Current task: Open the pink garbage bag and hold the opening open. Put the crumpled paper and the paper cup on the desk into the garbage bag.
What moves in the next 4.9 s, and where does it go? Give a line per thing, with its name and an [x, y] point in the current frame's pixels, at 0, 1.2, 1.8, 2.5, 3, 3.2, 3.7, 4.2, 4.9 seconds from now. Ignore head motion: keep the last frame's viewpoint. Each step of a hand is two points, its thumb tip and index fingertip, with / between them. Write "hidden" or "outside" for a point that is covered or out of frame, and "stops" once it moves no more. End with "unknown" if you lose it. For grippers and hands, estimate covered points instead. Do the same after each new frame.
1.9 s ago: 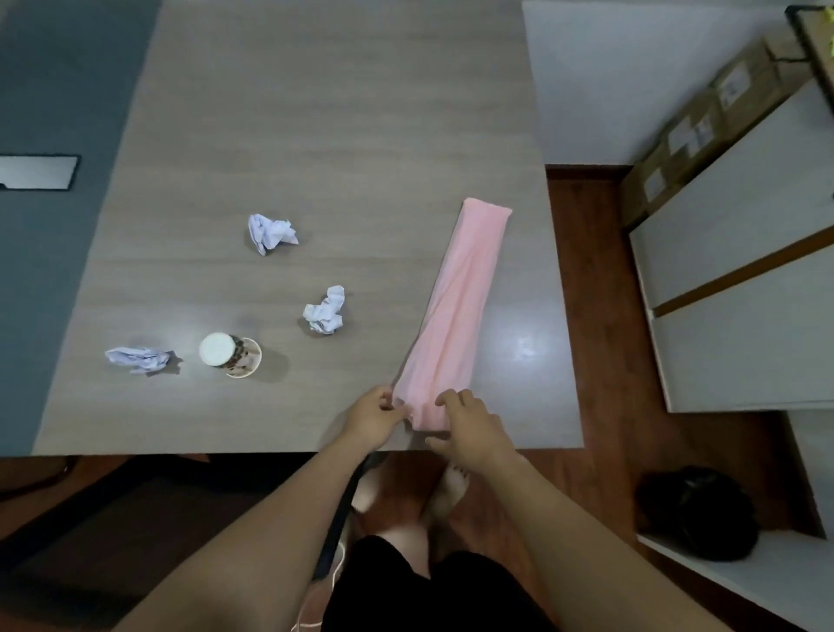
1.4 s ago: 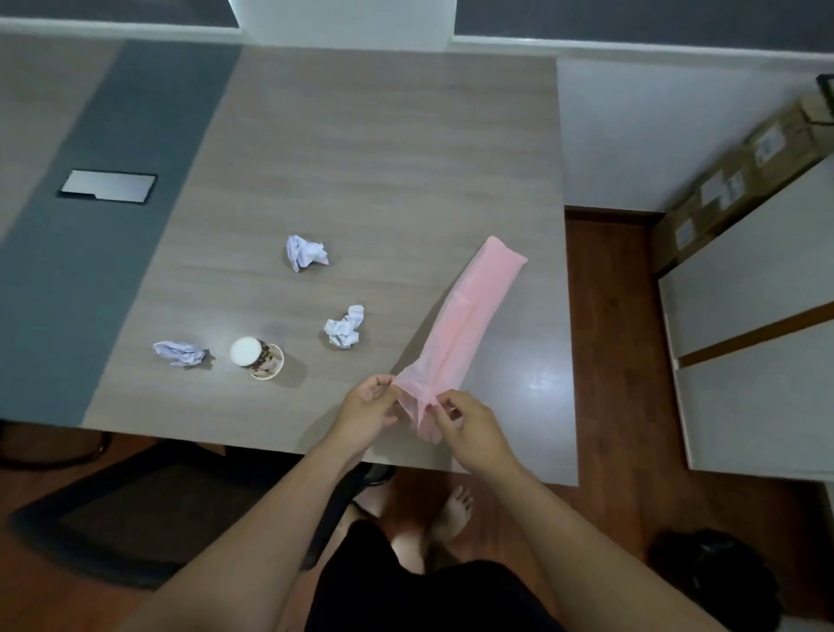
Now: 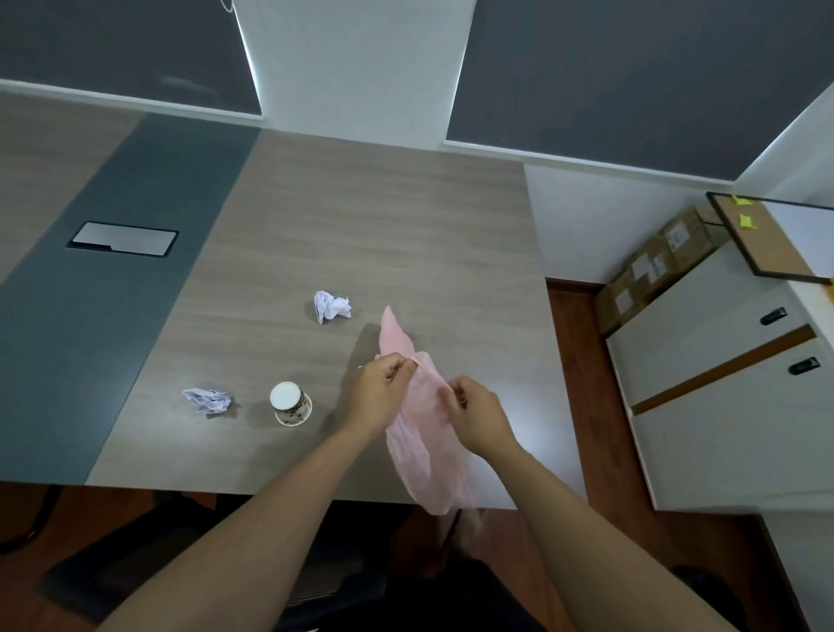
pink garbage bag: [424, 424] [453, 395] [458, 391] [464, 386] [456, 363] [443, 348] [414, 384] [398, 412] [382, 414]
crumpled white paper: [379, 366] [379, 366] [379, 366] [390, 366] [448, 365] [442, 370] [416, 394] [404, 420] [382, 439]
patterned paper cup: [291, 403] [291, 403] [291, 403] [291, 403] [291, 403] [291, 403] [291, 403] [296, 409] [377, 411]
left hand: [407, 363]/[405, 385] [384, 388]/[367, 399] [393, 367]/[390, 383] [397, 380]/[384, 368] [449, 362]/[449, 359] [449, 370]/[446, 364] [394, 381]/[398, 396] [300, 419]/[306, 394] [343, 405]/[355, 408]
right hand: [447, 387]/[447, 401] [529, 363]/[521, 389] [513, 347]/[508, 365] [508, 346]/[495, 361] [481, 310]/[458, 330] [478, 305]/[448, 325] [466, 333]/[449, 340] [446, 361]/[432, 373] [411, 362]/[401, 372]

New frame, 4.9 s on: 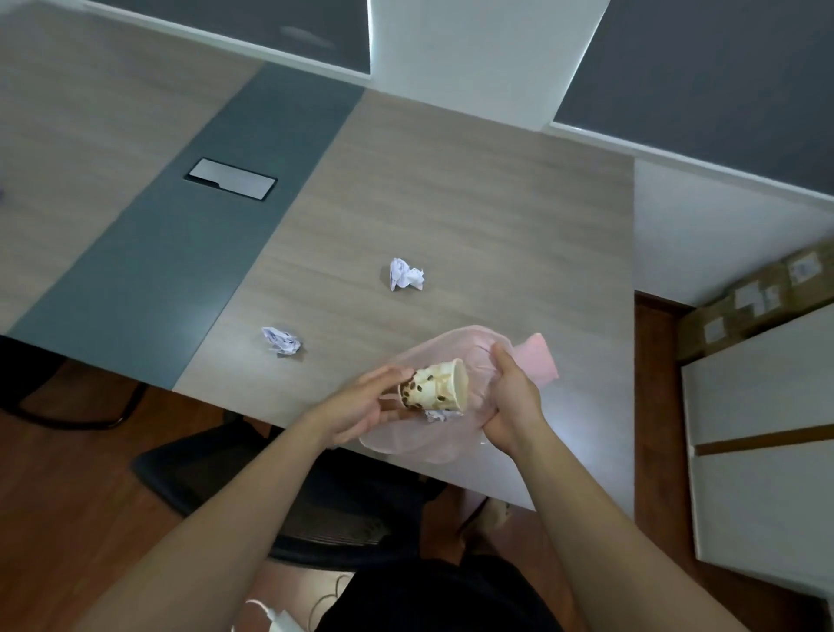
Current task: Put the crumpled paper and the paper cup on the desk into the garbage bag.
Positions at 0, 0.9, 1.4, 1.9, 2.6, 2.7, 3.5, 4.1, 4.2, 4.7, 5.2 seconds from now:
pink garbage bag: [443, 391] [432, 381] [426, 375] [420, 378] [420, 362] [428, 361] [448, 380] [425, 350] [409, 341] [361, 307] [354, 326]
crumpled white paper: [440, 416] [421, 398] [423, 394] [422, 398] [407, 387] [405, 386] [401, 406] [383, 365] [369, 355] [335, 335] [325, 350]
patterned paper cup: [435, 387] [444, 389] [440, 387] [440, 390] [424, 380] [421, 378] [428, 395] [408, 363] [393, 354] [348, 324] [342, 340]
crumpled white paper: [281, 341] [281, 341] [298, 345] [351, 351] [442, 363] [439, 367] [420, 363] [398, 325] [381, 317] [328, 302] [319, 319]
left hand: [409, 373]/[418, 379] [371, 338]/[379, 352] [303, 355]/[300, 333] [349, 355]/[347, 346] [425, 350]/[431, 350] [404, 340]/[409, 338] [385, 332]/[394, 349] [350, 290]/[364, 304] [332, 285]/[347, 294] [302, 283]/[318, 287] [282, 304]/[305, 318]
right hand: [484, 346]/[472, 354] [485, 331]/[473, 339] [482, 321]/[479, 323] [473, 319]/[466, 321] [480, 312]/[462, 313] [481, 309]/[468, 315] [530, 340]/[527, 365] [483, 316]/[490, 342] [460, 309]/[473, 333] [404, 267]/[398, 266] [412, 294]/[411, 292]

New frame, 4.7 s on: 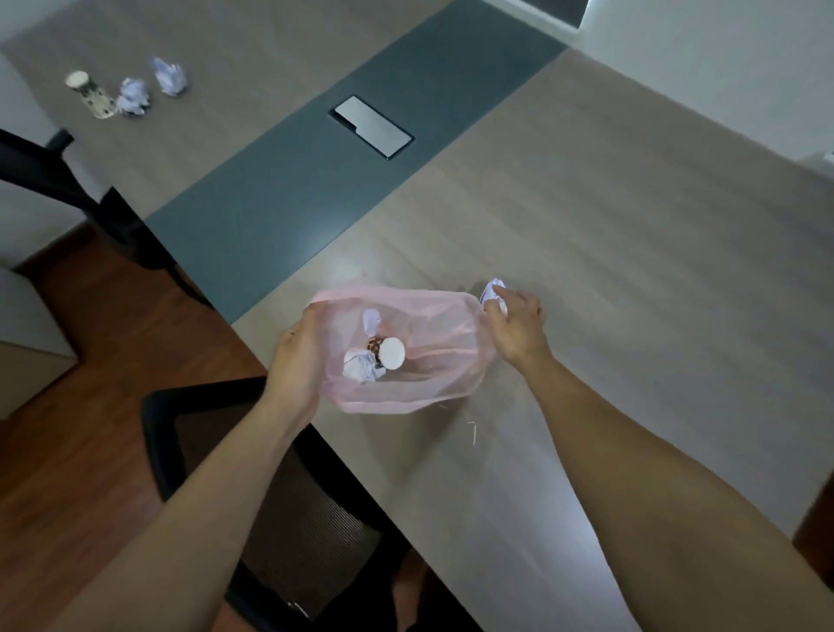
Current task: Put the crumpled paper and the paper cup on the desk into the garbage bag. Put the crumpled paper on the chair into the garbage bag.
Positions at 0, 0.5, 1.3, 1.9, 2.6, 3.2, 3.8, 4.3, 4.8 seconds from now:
pink garbage bag: [401, 348] [392, 364] [345, 347] [285, 275] [306, 224] [309, 238] [242, 233] [237, 243] [237, 243]
crumpled white paper: [361, 366] [345, 373] hidden hidden hidden hidden hidden hidden hidden
patterned paper cup: [388, 352] [383, 365] [354, 344] [333, 328] [348, 258] [367, 238] [324, 224] [317, 242] [309, 259]
crumpled white paper: [371, 322] [353, 333] hidden hidden hidden hidden hidden hidden hidden
crumpled white paper: [494, 293] [509, 316] [311, 349] [234, 300] hidden hidden hidden hidden hidden
black mesh office chair: [280, 502] [280, 502] [280, 502] [280, 502] [280, 502] [280, 502] [280, 502] [288, 485] [298, 486]
left hand: [334, 301]/[355, 309] [309, 314]/[334, 334] [194, 258]/[244, 285] [61, 160]/[138, 185] [162, 129]/[190, 180] [183, 189]/[201, 164] [135, 284]/[161, 279] [137, 470]/[196, 439] [154, 433]/[195, 427]
right hand: [491, 303]/[489, 296] [491, 335]/[492, 330] [290, 347]/[297, 346] [230, 342]/[286, 302] [259, 245]/[316, 226] [263, 265]/[296, 262] [235, 413]/[241, 433] [138, 515]/[216, 497] [214, 532]/[244, 509]

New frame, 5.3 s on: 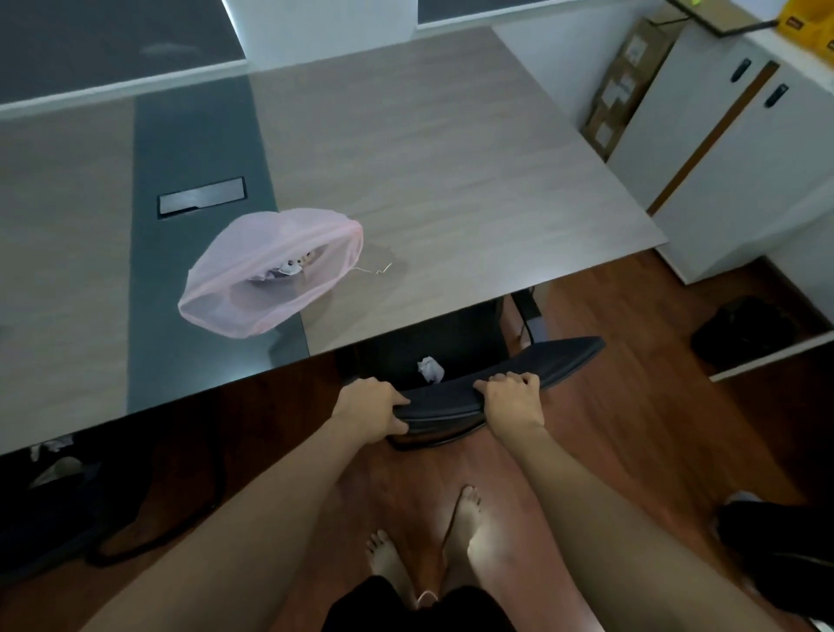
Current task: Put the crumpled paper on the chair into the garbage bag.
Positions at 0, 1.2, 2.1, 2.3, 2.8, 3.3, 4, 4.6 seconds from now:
pink garbage bag: [270, 270] [270, 270] [270, 270] [270, 270] [280, 262] [305, 268] [430, 321] [396, 370]
patterned paper cup: [305, 259] [305, 259] hidden hidden [290, 231] [348, 268] [437, 323] [400, 365]
black mesh office chair: [456, 371] [467, 415] [488, 415] stops
left hand: [405, 419]/[407, 393] [423, 512]/[418, 467] [270, 353]/[289, 354] [220, 297]/[242, 302] [251, 264]/[242, 245] [257, 237]/[272, 252] [370, 299]/[365, 315] [341, 351]/[353, 364]
right hand: [493, 389]/[479, 378] [513, 464]/[485, 436] [412, 368]/[409, 369] [371, 329]/[366, 333] [284, 282]/[300, 291] [339, 273]/[338, 279] [506, 301]/[502, 300] [463, 356]/[456, 356]

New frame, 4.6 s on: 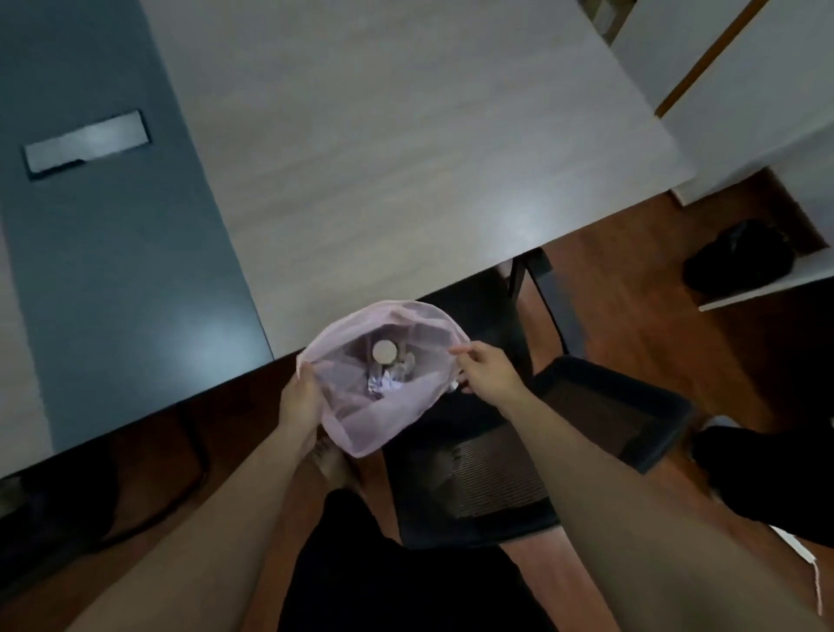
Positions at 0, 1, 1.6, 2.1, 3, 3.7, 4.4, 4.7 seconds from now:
pink garbage bag: [382, 371] [375, 355] [380, 352] [385, 358] [378, 367] [270, 386] [224, 254] [183, 184]
patterned paper cup: [384, 353] hidden hidden hidden [374, 351] [342, 300] [310, 248] [260, 186]
crumpled white paper: [441, 381] [441, 381] [438, 375] [454, 379] [468, 343] [270, 339] [251, 288] [205, 217]
left hand: [312, 363]/[329, 372] [297, 366]/[315, 363] [303, 360]/[322, 357] [326, 367]/[338, 367] [318, 329]/[343, 356] [219, 249]/[208, 308] outside/[73, 196] outside
right hand: [462, 355]/[453, 353] [451, 384]/[465, 366] [434, 388]/[455, 371] [446, 381]/[470, 374] [443, 328]/[448, 322] [227, 325]/[260, 324] [270, 306]/[307, 234] [243, 244]/[276, 161]

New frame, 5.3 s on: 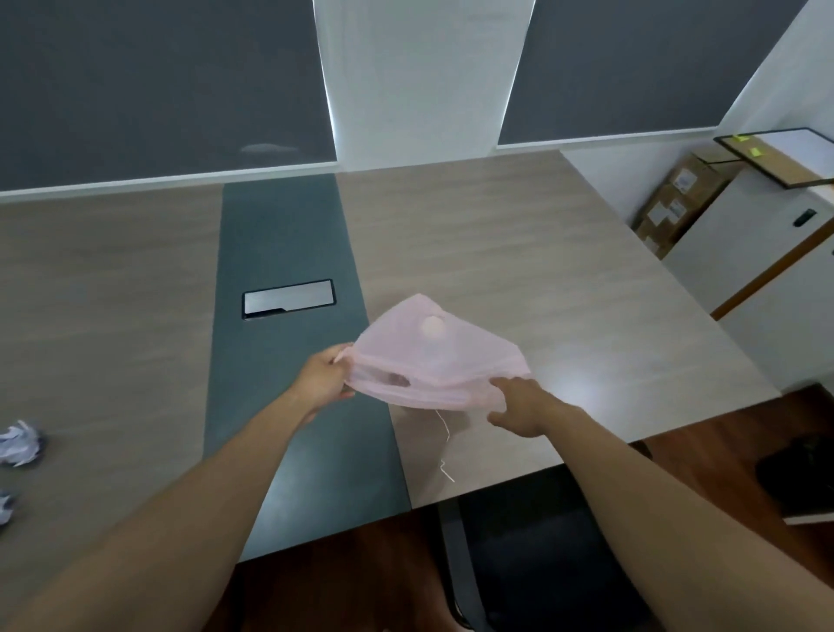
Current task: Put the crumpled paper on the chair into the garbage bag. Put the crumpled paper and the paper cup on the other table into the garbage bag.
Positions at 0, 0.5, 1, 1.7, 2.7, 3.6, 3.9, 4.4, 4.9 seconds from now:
pink garbage bag: [433, 358] [439, 371] [439, 371] [439, 371] [439, 371] [439, 371] [439, 371] [436, 365] [413, 370]
black mesh office chair: [541, 554] [541, 554] [541, 554] [575, 555] [578, 499] [601, 505] [601, 505] [601, 505] hidden
left hand: [345, 359]/[360, 350] [374, 379]/[358, 334] [530, 536]/[535, 507] outside [605, 520]/[590, 535] [562, 494]/[568, 493] [432, 465]/[437, 469] [400, 408]/[378, 423] [335, 431]/[342, 432]
right hand: [489, 413]/[496, 374] [537, 456]/[540, 419] [670, 569]/[658, 547] outside [660, 499]/[659, 504] [653, 479]/[658, 485] [595, 436]/[597, 434] [449, 391]/[454, 375] [401, 366]/[402, 373]

